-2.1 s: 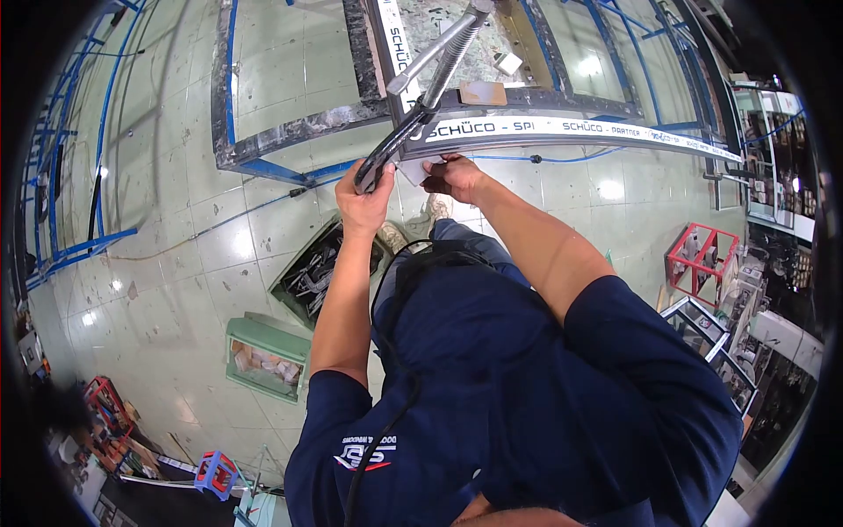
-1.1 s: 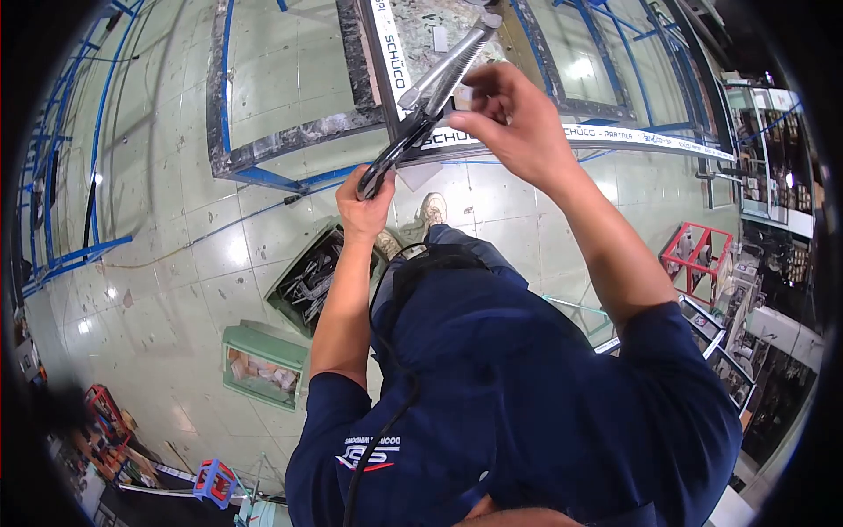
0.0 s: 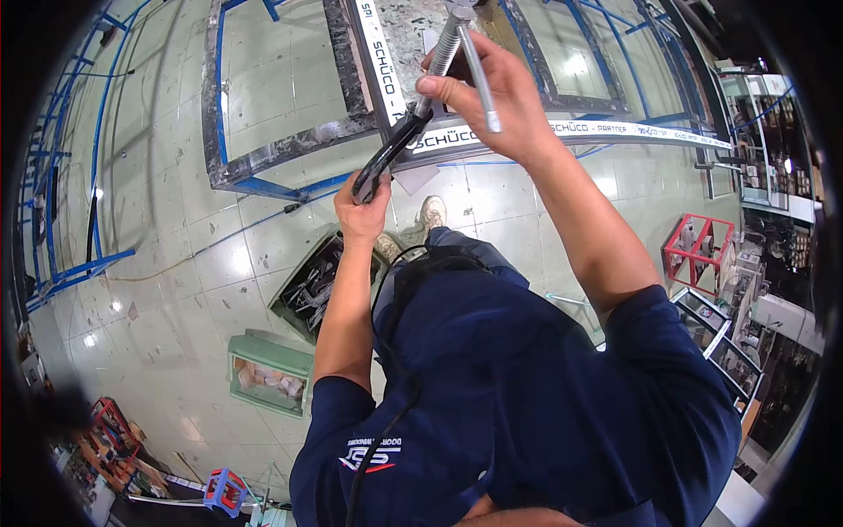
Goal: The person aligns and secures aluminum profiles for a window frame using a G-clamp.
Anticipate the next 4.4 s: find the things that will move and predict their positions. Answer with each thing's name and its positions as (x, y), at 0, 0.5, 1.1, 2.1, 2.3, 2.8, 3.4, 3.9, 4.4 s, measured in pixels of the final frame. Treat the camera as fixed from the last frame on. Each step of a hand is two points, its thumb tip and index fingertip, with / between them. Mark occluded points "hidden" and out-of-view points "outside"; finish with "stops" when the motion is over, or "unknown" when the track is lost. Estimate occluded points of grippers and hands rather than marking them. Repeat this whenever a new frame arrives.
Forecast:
right hand: (423, 82)/(424, 61) (418, 87)/(430, 64) (426, 81)/(422, 57) (428, 71)/(418, 34) (422, 73)/(425, 39) (433, 60)/(444, 30) (423, 170)/(424, 168) (413, 174)/(414, 169) (410, 174)/(414, 168)

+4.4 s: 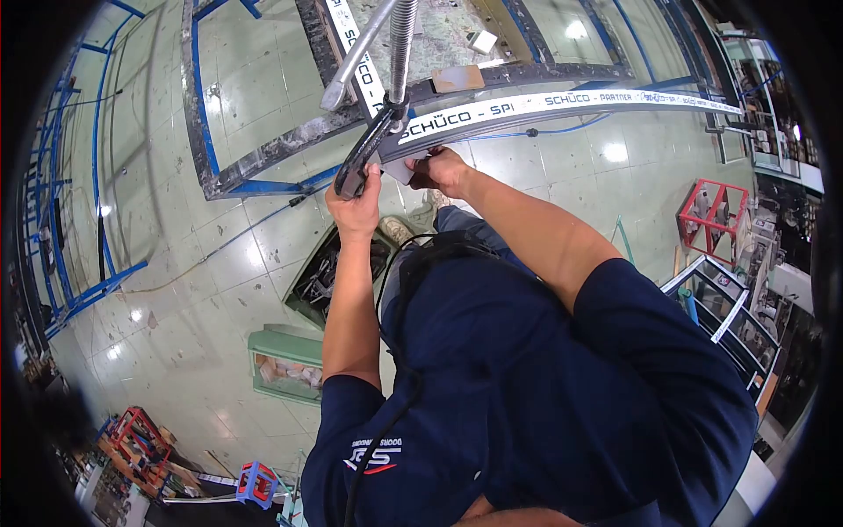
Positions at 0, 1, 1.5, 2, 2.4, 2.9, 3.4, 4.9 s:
tan rectangular shim plate: (457, 79) (457, 79) (446, 79) (426, 103) (412, 133) (410, 134) (407, 134) (396, 139)
right hand: (403, 162)/(407, 154) (440, 200)/(443, 204) (461, 89)/(455, 62) (430, 125)/(442, 92) (418, 151)/(426, 114) (409, 153)/(417, 114) (405, 153)/(418, 119) (400, 73)/(396, 39)

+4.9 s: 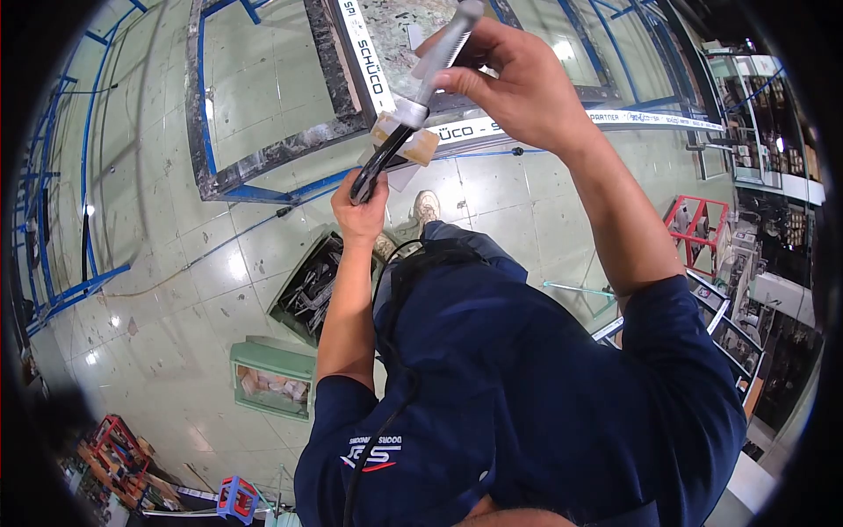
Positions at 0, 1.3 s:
right hand: (432, 82)/(429, 51) (434, 87)/(455, 66)

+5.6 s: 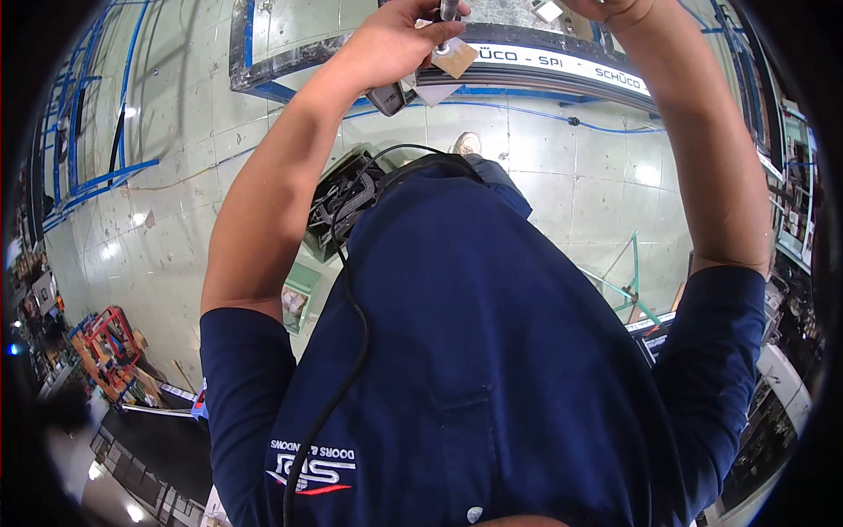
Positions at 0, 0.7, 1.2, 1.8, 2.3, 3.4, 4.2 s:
black G-clamp with steel screw: (419, 59) (430, 63) (438, 66) (422, 44) stops

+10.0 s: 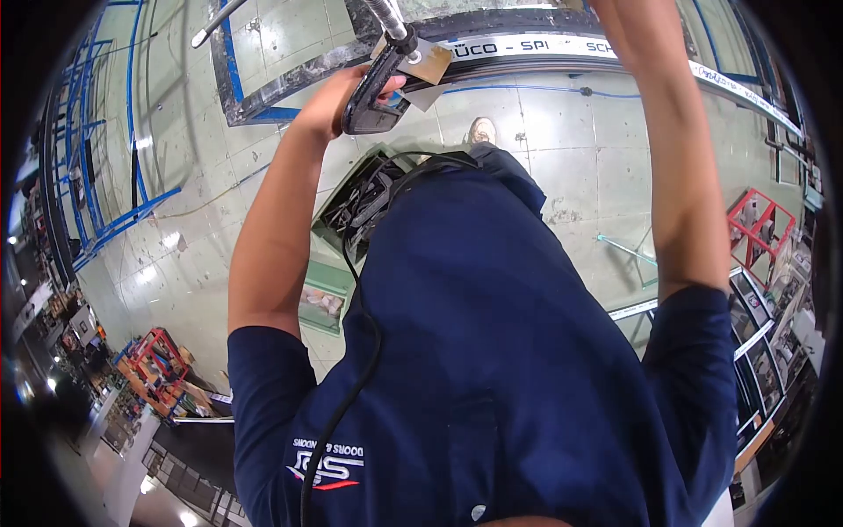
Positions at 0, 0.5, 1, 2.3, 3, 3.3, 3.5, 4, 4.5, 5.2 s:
right hand: outside (624, 150)/(615, 145) (602, 141)/(594, 136) (465, 1)/outside (492, 29)/(498, 28) (492, 29)/(497, 28) (491, 30)/(495, 27) (491, 29)/(496, 29) (492, 30)/(496, 30) (487, 32)/(489, 27)

